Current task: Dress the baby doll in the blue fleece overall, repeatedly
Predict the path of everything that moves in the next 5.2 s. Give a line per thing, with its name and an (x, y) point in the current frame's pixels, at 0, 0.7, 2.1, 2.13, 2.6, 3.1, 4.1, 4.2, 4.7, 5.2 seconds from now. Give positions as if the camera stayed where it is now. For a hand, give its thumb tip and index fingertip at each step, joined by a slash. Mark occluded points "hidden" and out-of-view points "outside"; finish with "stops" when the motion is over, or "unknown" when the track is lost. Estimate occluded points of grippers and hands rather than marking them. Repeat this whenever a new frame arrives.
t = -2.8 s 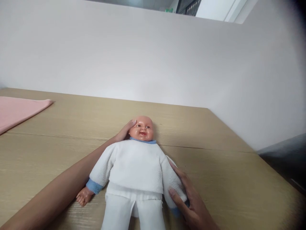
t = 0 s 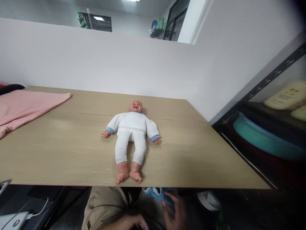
baby doll in white outfit: (132, 128) (132, 128) (132, 128) (132, 128) (132, 128) (132, 128) (132, 128) (132, 128) (132, 128) (132, 120)
blue fleece overall: (157, 194) (157, 210) (134, 217) (131, 218) (127, 208) (133, 199) (136, 169) (136, 163) (130, 167) (134, 167)
left hand: outside (147, 194)/(144, 183) outside/(128, 211) outside/(119, 224) outside/(118, 214) (119, 186)/(132, 186) (126, 154)/(126, 153) (127, 150)/(127, 149) (121, 155)/(121, 155) (120, 155)/(121, 148)
right hand: (163, 202)/(164, 193) (170, 207)/(169, 196) (144, 215)/(136, 190) (143, 209)/(134, 189) outside/(120, 203) outside/(122, 193) (134, 157)/(133, 155) (134, 152)/(132, 150) (132, 158)/(127, 148) (134, 157)/(127, 146)

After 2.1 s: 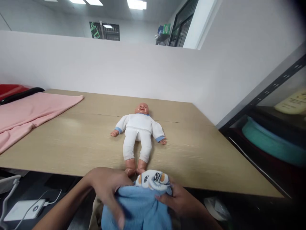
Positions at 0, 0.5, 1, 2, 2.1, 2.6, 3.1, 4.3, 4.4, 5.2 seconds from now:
baby doll in white outfit: (139, 128) (139, 128) (139, 128) (139, 128) (139, 128) (139, 128) (140, 120) (142, 119) stops
blue fleece overall: (140, 204) (136, 194) (141, 188) (142, 166) (143, 160) (137, 164) (140, 164) (144, 148) (145, 146) (147, 148)
left hand: outside/(129, 209) (120, 212)/(128, 200) (129, 176)/(140, 179) (133, 152)/(133, 151) (134, 148)/(134, 148) (129, 153)/(129, 152) (127, 153)/(128, 146) (132, 129)/(133, 127) (142, 134)/(142, 128) (145, 140)/(147, 143)
right hand: (150, 197)/(141, 182) outside/(130, 191) (150, 215)/(131, 183) (141, 156)/(140, 153) (140, 150)/(139, 148) (138, 156)/(134, 147) (140, 155)/(134, 145) (151, 141)/(145, 133) (153, 142)/(146, 132) (156, 148)/(147, 143)

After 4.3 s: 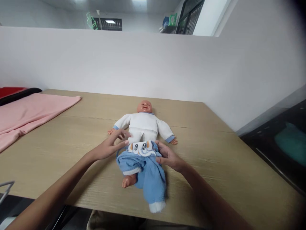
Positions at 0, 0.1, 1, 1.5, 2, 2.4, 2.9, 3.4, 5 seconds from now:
blue fleece overall: (146, 167) (147, 167) (150, 171) (149, 171) (148, 163) (149, 164) (152, 177) (151, 180) (149, 161)
left hand: (130, 142)/(132, 138) (143, 150)/(144, 140) (147, 160)/(150, 163) (144, 169)/(146, 168) (142, 162)/(142, 162) (146, 164)/(145, 162) (152, 169)/(151, 162) (140, 176)/(146, 162) unknown
right hand: (155, 159)/(148, 146) (158, 162)/(148, 144) (163, 174)/(150, 160) (164, 168)/(153, 164) unknown

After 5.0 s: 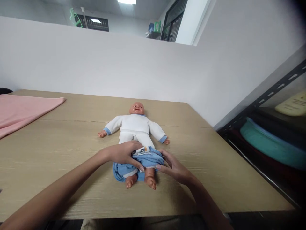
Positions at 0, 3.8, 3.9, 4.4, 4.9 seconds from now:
blue fleece overall: (142, 160) (135, 150) stops
right hand: (155, 163)/(153, 154) (150, 136)/(151, 138) (151, 136)/(152, 139) (153, 132)/(149, 134) (152, 138)/(155, 133)

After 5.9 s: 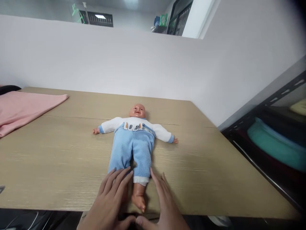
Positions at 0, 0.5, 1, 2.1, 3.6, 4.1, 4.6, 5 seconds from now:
left hand: (135, 208)/(132, 174) (131, 199)/(132, 180) (117, 132)/(117, 130) (109, 128)/(112, 127) unknown
right hand: (142, 212)/(153, 172) (145, 203)/(149, 180) (145, 162)/(143, 153) (123, 118)/(116, 119) unknown

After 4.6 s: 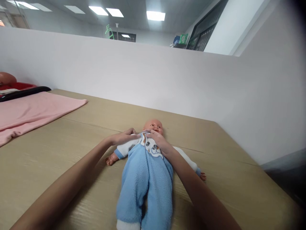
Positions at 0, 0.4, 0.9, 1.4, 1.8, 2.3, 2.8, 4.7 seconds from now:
baby doll in white outfit: (149, 153) (150, 155) (151, 156) (151, 156) (152, 155) (151, 157) stops
blue fleece overall: (147, 176) (149, 178) (148, 178) (148, 180) (148, 181) (148, 184) (147, 186) (146, 183)
left hand: (140, 135)/(135, 137) (137, 143)/(138, 137) (123, 150)/(122, 137) (175, 161)/(175, 156) (180, 165)/(180, 161) (186, 162)/(183, 158) (185, 153)/(177, 148) (172, 145)/(166, 145)

